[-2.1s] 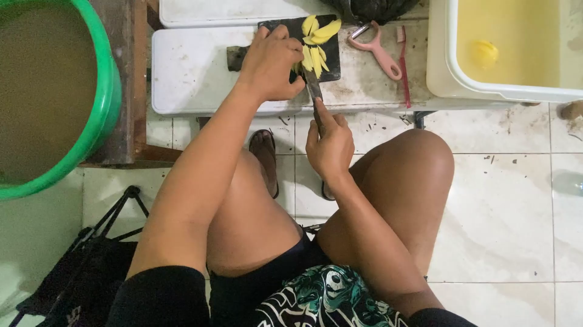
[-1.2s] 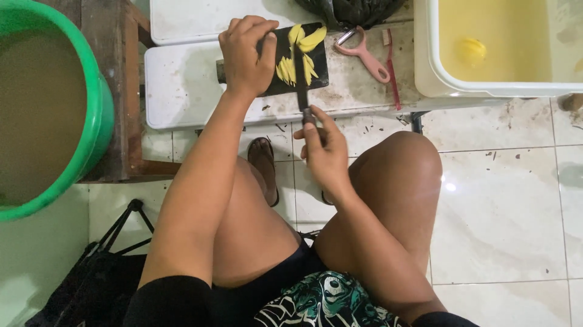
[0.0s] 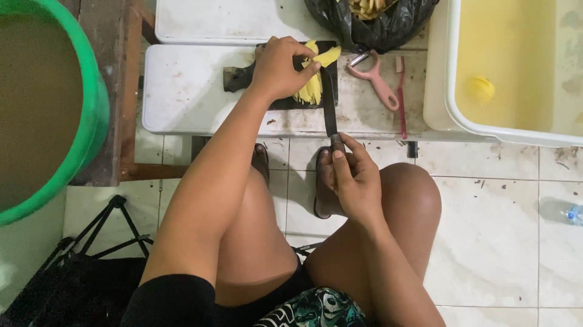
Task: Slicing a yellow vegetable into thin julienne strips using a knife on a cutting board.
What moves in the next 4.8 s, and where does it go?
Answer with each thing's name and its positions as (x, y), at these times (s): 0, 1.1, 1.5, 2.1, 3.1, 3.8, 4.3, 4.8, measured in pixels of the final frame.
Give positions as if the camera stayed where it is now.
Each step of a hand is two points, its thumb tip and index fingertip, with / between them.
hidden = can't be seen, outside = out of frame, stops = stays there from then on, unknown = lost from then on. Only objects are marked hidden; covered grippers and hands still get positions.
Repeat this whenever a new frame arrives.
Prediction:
knife with dark handle: (332, 127) (357, 121) (358, 122) (355, 122) (329, 127) (282, 117) stops
yellow vegetable slice: (326, 56) (333, 53) (334, 53) (329, 45) (272, 62) (270, 92) stops
left hand: (319, 63)/(314, 58) (320, 62)/(322, 65) (327, 63)/(323, 62) (322, 50)/(320, 63) (270, 54)/(270, 63) (260, 88)/(264, 89) (251, 93)/(251, 93) (258, 92)/(259, 95)
right hand: (338, 153)/(338, 135) (363, 151)/(362, 131) (364, 152)/(363, 131) (362, 151)/(361, 132) (336, 155)/(336, 136) (288, 149)/(293, 129) (287, 146)/(291, 127) (286, 144)/(290, 124)

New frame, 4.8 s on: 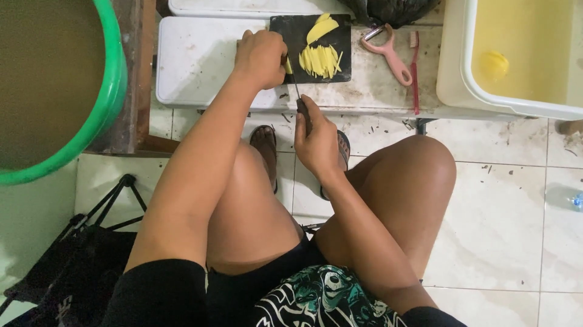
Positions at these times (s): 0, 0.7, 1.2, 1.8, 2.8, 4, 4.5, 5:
right hand: (301, 117)/(304, 96) (305, 117)/(306, 97) (303, 114)/(303, 94) (310, 126)/(313, 106) (300, 121)/(303, 101) (303, 126)/(306, 106) (306, 122)/(308, 101) (300, 124)/(302, 103)

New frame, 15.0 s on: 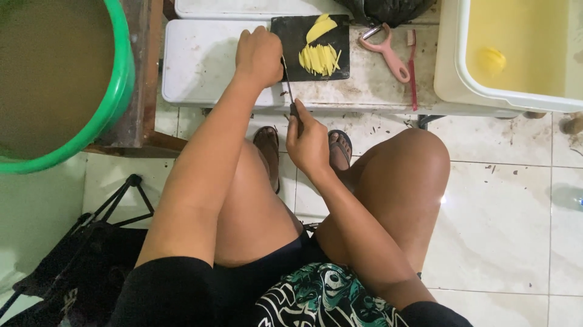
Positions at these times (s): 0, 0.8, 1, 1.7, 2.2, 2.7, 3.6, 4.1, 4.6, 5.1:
knife with dark handle: (290, 89) (291, 90) (304, 88) (306, 91) (310, 86) (310, 85) (371, 74) (367, 76) (362, 79) (360, 82)
yellow vegetable slice: (282, 62) (282, 55) (297, 57) (302, 61) (300, 51) hidden hidden hidden hidden hidden
left hand: (271, 59)/(270, 68) (262, 57)/(267, 53) (267, 54)/(280, 49) (287, 72)/(301, 60) (282, 53)/(298, 50) (291, 66)/(307, 59) (321, 36)/(314, 36) (312, 43)/(310, 36) (314, 40)/(311, 30) (310, 29)/(310, 37)
right hand: (294, 119)/(299, 98) (300, 123)/(302, 102) (310, 122)/(314, 101) (311, 124)/(313, 101) (316, 120)/(318, 97) (315, 120)/(317, 96) (378, 101)/(379, 81) (375, 103)/(376, 86) (372, 105)/(370, 87) (369, 107)/(368, 89)

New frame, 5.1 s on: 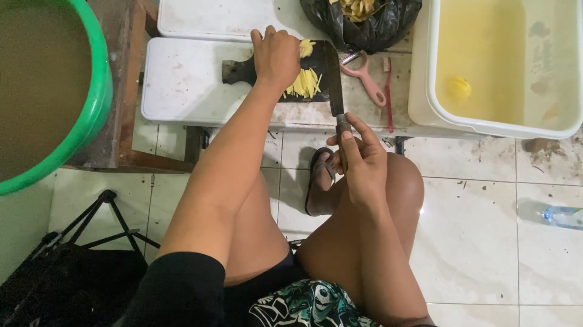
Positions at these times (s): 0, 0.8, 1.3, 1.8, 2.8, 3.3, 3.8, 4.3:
knife with dark handle: (338, 109) (333, 111) (284, 113) (283, 113) (284, 113) (283, 113) (285, 119) (282, 110)
yellow vegetable slice: (304, 48) (289, 43) (263, 77) (271, 86) (271, 85) (268, 86) hidden hidden
left hand: (292, 53)/(292, 61) (286, 45)/(280, 58) (257, 89)/(256, 86) (263, 89)/(259, 93) (267, 87)/(258, 91) (261, 88)/(257, 94) stops
right hand: (346, 134)/(346, 116) (339, 132)/(340, 117) (289, 139)/(292, 123) (287, 139)/(291, 122) (291, 139)/(293, 121) (290, 138)/(292, 120) (294, 148)/(296, 130) (288, 134)/(290, 118)

